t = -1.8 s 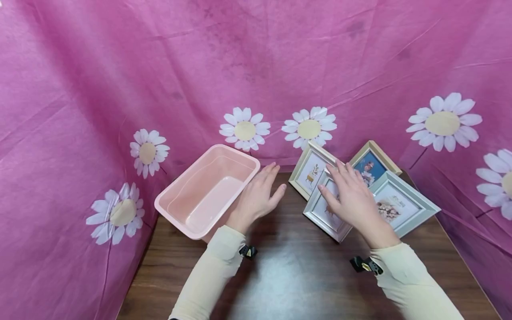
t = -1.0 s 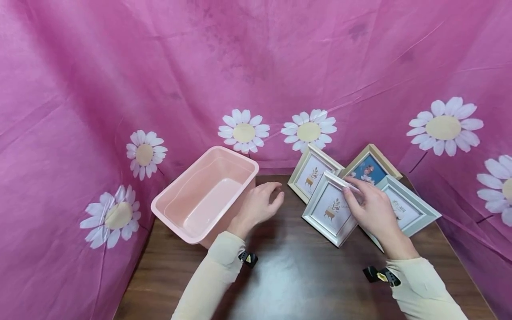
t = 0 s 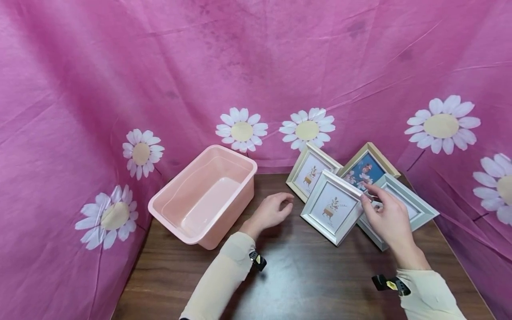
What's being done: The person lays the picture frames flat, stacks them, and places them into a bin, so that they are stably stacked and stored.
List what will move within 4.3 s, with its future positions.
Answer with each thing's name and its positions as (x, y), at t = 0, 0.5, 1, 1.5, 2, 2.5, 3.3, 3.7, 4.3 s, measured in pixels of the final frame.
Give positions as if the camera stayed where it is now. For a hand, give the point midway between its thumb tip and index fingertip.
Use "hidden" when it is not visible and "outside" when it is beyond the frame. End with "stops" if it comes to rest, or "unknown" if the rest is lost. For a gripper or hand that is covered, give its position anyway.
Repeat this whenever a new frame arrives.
silver-white picture frame with deer print: (332, 208) (332, 208) (332, 208) (332, 208) (332, 208) (331, 209) (330, 208) (326, 208) (318, 208)
left hand: (299, 202) (303, 205) (308, 209) (311, 212) (310, 211) (307, 211) (303, 208) (300, 204) (295, 202)

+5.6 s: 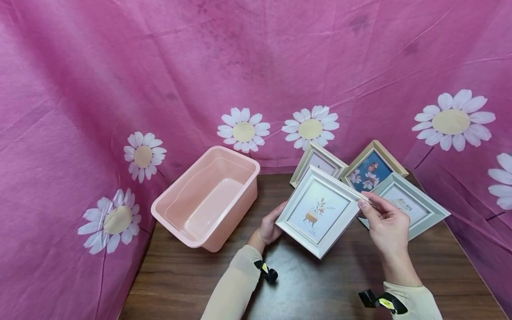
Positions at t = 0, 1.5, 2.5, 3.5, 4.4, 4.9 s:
silver-white picture frame with deer print: (317, 212) (316, 211) (308, 211) (304, 219) (304, 225) (304, 227)
left hand: (296, 206) (282, 218) (273, 211) (273, 205) (276, 206) (278, 209)
right hand: (370, 198) (369, 199) (362, 211) (353, 235) (347, 246) (346, 249)

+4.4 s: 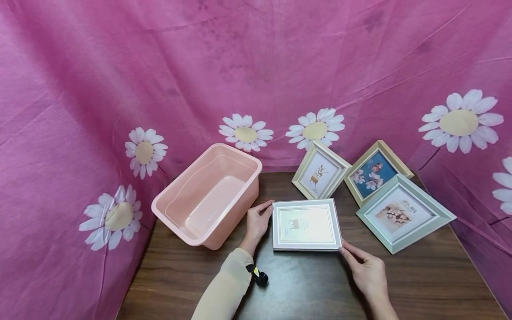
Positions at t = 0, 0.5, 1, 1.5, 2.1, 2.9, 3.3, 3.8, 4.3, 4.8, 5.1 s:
left hand: (278, 205) (280, 208) (281, 208) (280, 208) (275, 207) (279, 205) (282, 202) (289, 197) (294, 192) (296, 190) (298, 189)
right hand: (350, 247) (348, 250) (346, 252) (346, 252) (351, 243) (355, 225) (357, 213) (358, 200) (357, 188) (359, 179) (358, 175)

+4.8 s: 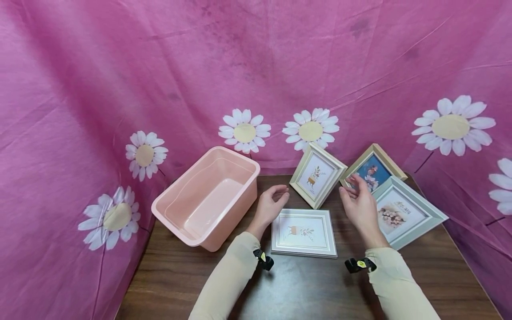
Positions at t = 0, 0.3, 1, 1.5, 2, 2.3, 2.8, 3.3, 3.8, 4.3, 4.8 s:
left hand: (293, 192) (295, 190) (295, 192) (293, 193) (293, 193) (292, 194) (289, 193) (288, 191) (286, 191) (285, 190) (284, 187)
right hand: (354, 181) (353, 177) (349, 172) (348, 171) (349, 170) (349, 171) (352, 168) (354, 167) (358, 167) (358, 169) (358, 171)

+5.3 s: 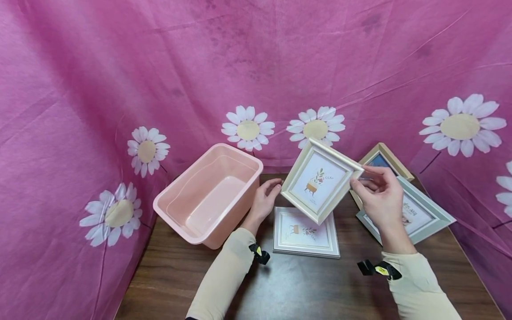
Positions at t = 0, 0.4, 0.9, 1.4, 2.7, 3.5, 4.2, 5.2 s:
cream picture frame with deer print: (318, 181) (317, 183) (316, 186) (316, 186) (315, 189) (321, 190) (319, 191) (311, 200)
left hand: (286, 184) (286, 182) (287, 186) (288, 189) (287, 190) (288, 200) (284, 203) (275, 199)
right hand: (365, 174) (366, 176) (365, 178) (365, 179) (364, 181) (371, 183) (370, 186) (364, 201)

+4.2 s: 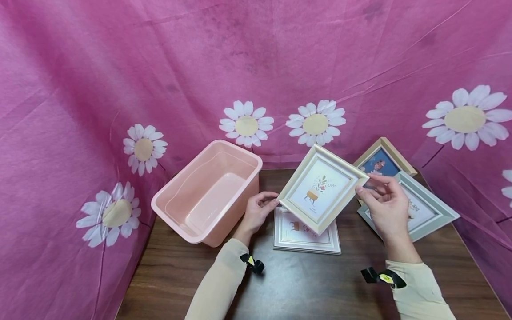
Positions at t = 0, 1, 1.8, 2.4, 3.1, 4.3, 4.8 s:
cream picture frame with deer print: (319, 188) (311, 197) (313, 202) (310, 207) (307, 216) (306, 223) (307, 225)
left hand: (284, 200) (274, 196) (278, 199) (278, 199) (280, 202) (282, 208) (282, 209)
right hand: (371, 183) (365, 198) (367, 213) (360, 225) (355, 241) (350, 250) (344, 246)

